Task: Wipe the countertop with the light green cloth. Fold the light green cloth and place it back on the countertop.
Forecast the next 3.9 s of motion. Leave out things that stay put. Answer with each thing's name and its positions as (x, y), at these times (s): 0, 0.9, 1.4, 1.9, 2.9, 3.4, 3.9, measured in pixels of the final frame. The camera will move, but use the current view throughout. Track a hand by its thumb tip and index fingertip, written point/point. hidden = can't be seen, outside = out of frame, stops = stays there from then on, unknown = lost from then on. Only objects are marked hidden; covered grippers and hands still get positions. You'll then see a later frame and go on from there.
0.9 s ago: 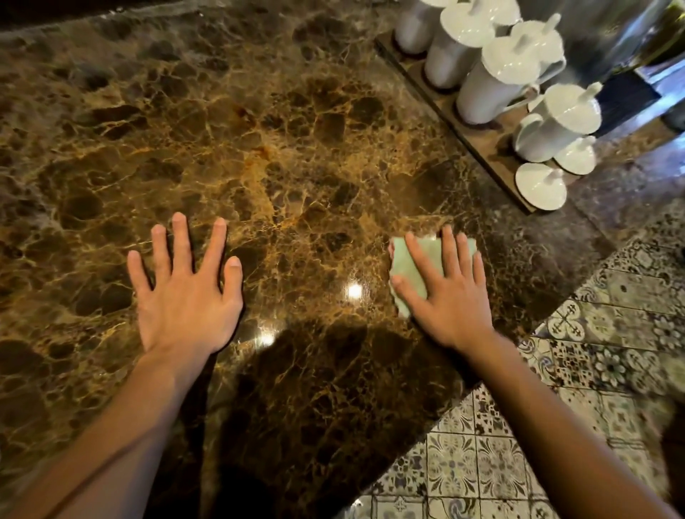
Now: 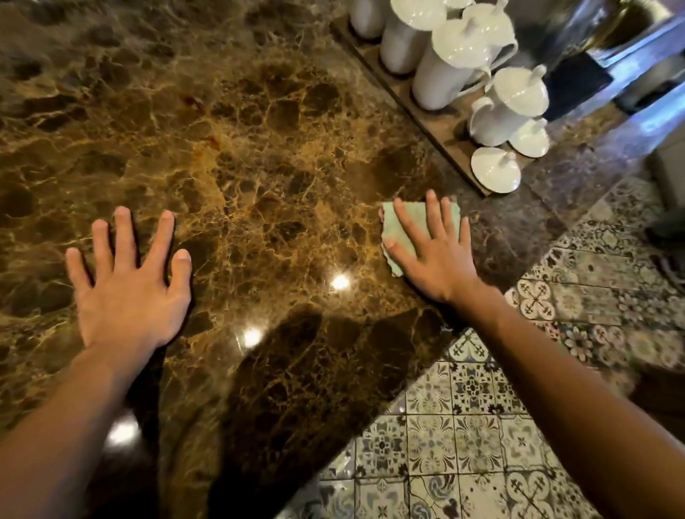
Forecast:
light green cloth: (417, 237) (400, 384) (411, 382) outside outside outside outside
left hand: (180, 253)/(162, 216) (391, 363)/(379, 331) (369, 373)/(377, 346) outside outside outside outside
right hand: (391, 240)/(400, 201) (407, 377)/(422, 332) (444, 356)/(431, 344) (228, 422)/(249, 418) outside outside outside

